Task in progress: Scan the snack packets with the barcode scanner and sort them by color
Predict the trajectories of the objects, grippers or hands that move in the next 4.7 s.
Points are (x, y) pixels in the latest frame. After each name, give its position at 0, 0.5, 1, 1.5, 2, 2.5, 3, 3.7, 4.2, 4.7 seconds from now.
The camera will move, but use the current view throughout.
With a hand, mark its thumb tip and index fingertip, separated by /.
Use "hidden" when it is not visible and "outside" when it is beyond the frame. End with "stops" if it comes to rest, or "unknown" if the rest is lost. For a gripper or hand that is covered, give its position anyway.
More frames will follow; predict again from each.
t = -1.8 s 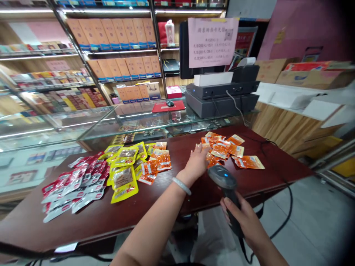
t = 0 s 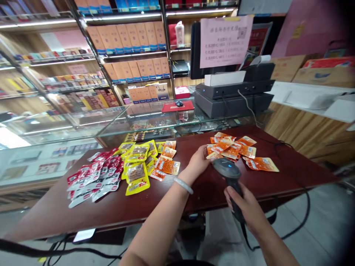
gray handheld barcode scanner: (231, 180) (212, 182) (206, 183) (210, 174) (226, 166) (206, 172) (206, 176) (232, 170) (210, 175) (209, 178)
orange snack packet: (168, 166) (170, 167) (174, 159) (185, 156) (216, 146) hidden hidden hidden hidden hidden
orange snack packet: hidden hidden hidden hidden (170, 163) (169, 166) (185, 161) (228, 144) hidden hidden
orange snack packet: (168, 152) (168, 152) (168, 152) (168, 152) (168, 152) (168, 152) (168, 152) (168, 152) (167, 154) (182, 155)
left hand: (212, 159)/(210, 147) (163, 168)/(156, 165) (166, 161)/(163, 163) (176, 157)/(171, 160) (211, 151)/(209, 146) (162, 172)/(155, 167) (182, 169)/(177, 163) (219, 152)/(215, 145) (166, 158)/(159, 156) (181, 162)/(175, 156)
right hand: (227, 186)/(229, 191) (208, 190)/(209, 188) (203, 191)/(204, 187) (206, 181)/(206, 180) (223, 171)/(223, 176) (203, 180)/(203, 180) (203, 184)/(203, 181) (229, 174)/(227, 177) (206, 181)/(207, 181) (206, 187)/(205, 183)

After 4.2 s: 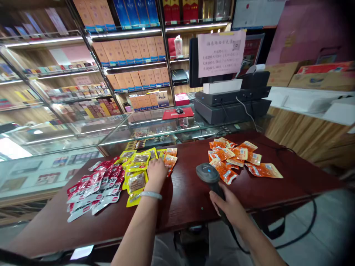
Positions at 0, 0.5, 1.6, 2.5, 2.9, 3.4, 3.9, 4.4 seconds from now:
gray handheld barcode scanner: (213, 183) (212, 187) (231, 176) (215, 183) (217, 184) (235, 176) (218, 173) (176, 151)
orange snack packet: (169, 162) (184, 163) (221, 151) hidden hidden hidden hidden hidden
orange snack packet: (171, 152) (171, 152) (171, 152) (188, 173) (194, 168) (222, 150) hidden hidden
left hand: (168, 166)/(161, 163) (183, 169)/(177, 163) (211, 156)/(208, 146) (184, 173)/(178, 170) (187, 170)/(186, 166) (215, 155)/(212, 153) (194, 162)/(192, 158) (142, 163)/(130, 162)
right hand: (209, 190)/(210, 190) (209, 197)/(209, 193) (227, 181)/(229, 186) (212, 192)/(212, 190) (215, 192)/(213, 192) (232, 181)/(231, 185) (214, 179)/(217, 183) (174, 156)/(178, 158)

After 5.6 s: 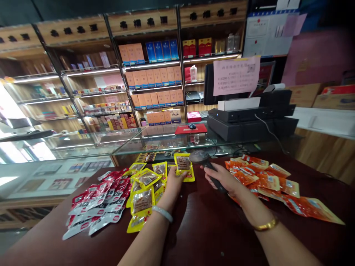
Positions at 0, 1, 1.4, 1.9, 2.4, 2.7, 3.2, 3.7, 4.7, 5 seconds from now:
gray handheld barcode scanner: (206, 164) (200, 170) (201, 170) (207, 163) (207, 164) (204, 166) (210, 161) (211, 160) (207, 164) (205, 163)
yellow snack packet: (184, 166) (197, 174) (197, 174) (197, 174) (197, 174) (197, 174) (197, 174) (197, 174) hidden hidden
yellow snack packet: (160, 171) (160, 171) (159, 170) (179, 170) (167, 167) (170, 168) (182, 168) (196, 171) (188, 188) (188, 188)
yellow snack packet: (174, 170) (174, 170) (174, 170) (174, 170) (174, 170) (174, 170) (174, 170) (174, 170) (181, 170) (181, 163)
left hand: (187, 172)/(182, 169) (190, 187)/(185, 173) (170, 179)/(162, 169) (167, 169)/(171, 165) (178, 174)/(176, 173) (182, 177)/(179, 176) (182, 174)/(182, 175) (200, 174)/(199, 164) (177, 174)/(176, 169) (179, 168)/(177, 165)
right hand: (204, 167)/(203, 170) (199, 174)/(202, 178) (199, 174)/(201, 178) (206, 167)/(205, 170) (208, 168)/(207, 172) (206, 171)/(206, 177) (210, 167)/(207, 169) (211, 165)/(209, 169) (205, 168)/(208, 172) (203, 169)/(207, 174)

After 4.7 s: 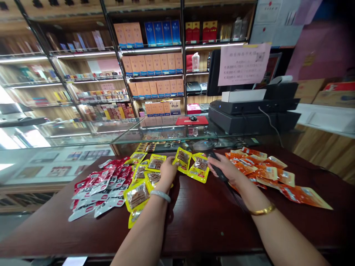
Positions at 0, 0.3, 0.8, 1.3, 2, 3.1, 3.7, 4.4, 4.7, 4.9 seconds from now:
gray handheld barcode scanner: (210, 154) (208, 153) (207, 155) (201, 162) (201, 161) (201, 164) (198, 167) (198, 169) stops
yellow snack packet: (183, 160) (183, 153) (198, 161) (221, 159) (221, 159) (221, 159) (221, 159) (221, 159) hidden hidden
yellow snack packet: (156, 163) (156, 163) (156, 163) (157, 162) (170, 149) (206, 157) (206, 157) hidden hidden hidden
yellow snack packet: (154, 179) (154, 179) (154, 179) (154, 179) (154, 179) (154, 179) (174, 174) (180, 175) hidden hidden
left hand: (178, 163)/(177, 159) (180, 158)/(178, 154) (192, 165)/(188, 155) (163, 165)/(151, 157) (166, 154)/(169, 154) (174, 189)/(173, 179) (168, 159)/(169, 163) (191, 164)/(189, 156) (161, 161)/(153, 152) (156, 166)/(144, 158)
right hand: (208, 158)/(210, 162) (207, 159)/(210, 163) (204, 160)/(208, 164) (199, 167)/(203, 171) (199, 167)/(201, 169) (200, 168)/(202, 172) (199, 171)/(203, 176) (199, 173)/(202, 177) stops

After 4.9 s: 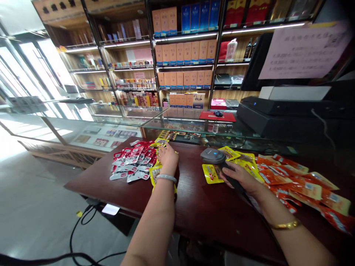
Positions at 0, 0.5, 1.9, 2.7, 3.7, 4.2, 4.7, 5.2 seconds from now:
gray handheld barcode scanner: (220, 164) (221, 164) (219, 166) (192, 149) (209, 136) (241, 165) (204, 169) (217, 156)
yellow snack packet: (161, 156) (190, 171) hidden hidden hidden hidden hidden hidden
yellow snack packet: (161, 143) (161, 143) (161, 143) (160, 135) (184, 136) (227, 150) hidden hidden
yellow snack packet: hidden (165, 153) (165, 153) (165, 153) (165, 153) (165, 153) (169, 156) (200, 146)
left hand: (177, 153)/(167, 143) (185, 158)/(176, 155) unknown
right hand: (221, 168)/(221, 171) (221, 169)/(222, 173) (221, 170)/(221, 174) (189, 148)/(190, 153) (206, 132)/(205, 138) (238, 166)/(240, 174) (202, 170)/(203, 175) (215, 156)/(216, 164)

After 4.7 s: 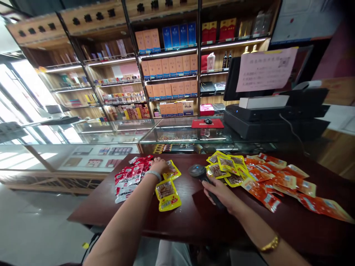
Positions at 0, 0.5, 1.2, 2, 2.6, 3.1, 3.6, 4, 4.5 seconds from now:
gray handheld barcode scanner: (204, 179) (213, 166) (235, 165) (237, 168) (208, 187) (222, 190) (249, 189) (258, 192) (256, 196)
yellow snack packet: (170, 171) (197, 158) (217, 155) (222, 162) stops
yellow snack packet: (166, 191) (166, 191) (166, 191) (166, 191) (168, 193) (192, 190) (221, 176) (232, 173) (266, 179)
left hand: (173, 171)/(165, 164) (196, 164)/(191, 158) (218, 162)/(211, 156) (221, 163)/(214, 154) (166, 192)/(155, 190) (186, 187)/(184, 188) (212, 175)/(210, 176) (225, 176)/(223, 173) (226, 184)/(223, 173)
right hand: (202, 181)/(203, 184) (211, 167)/(213, 172) (232, 170)/(232, 168) (235, 171)/(235, 174) (207, 193)/(207, 193) (221, 197)/(221, 197) (249, 196)/(246, 200) (259, 196)/(256, 201) (253, 200)/(251, 200)

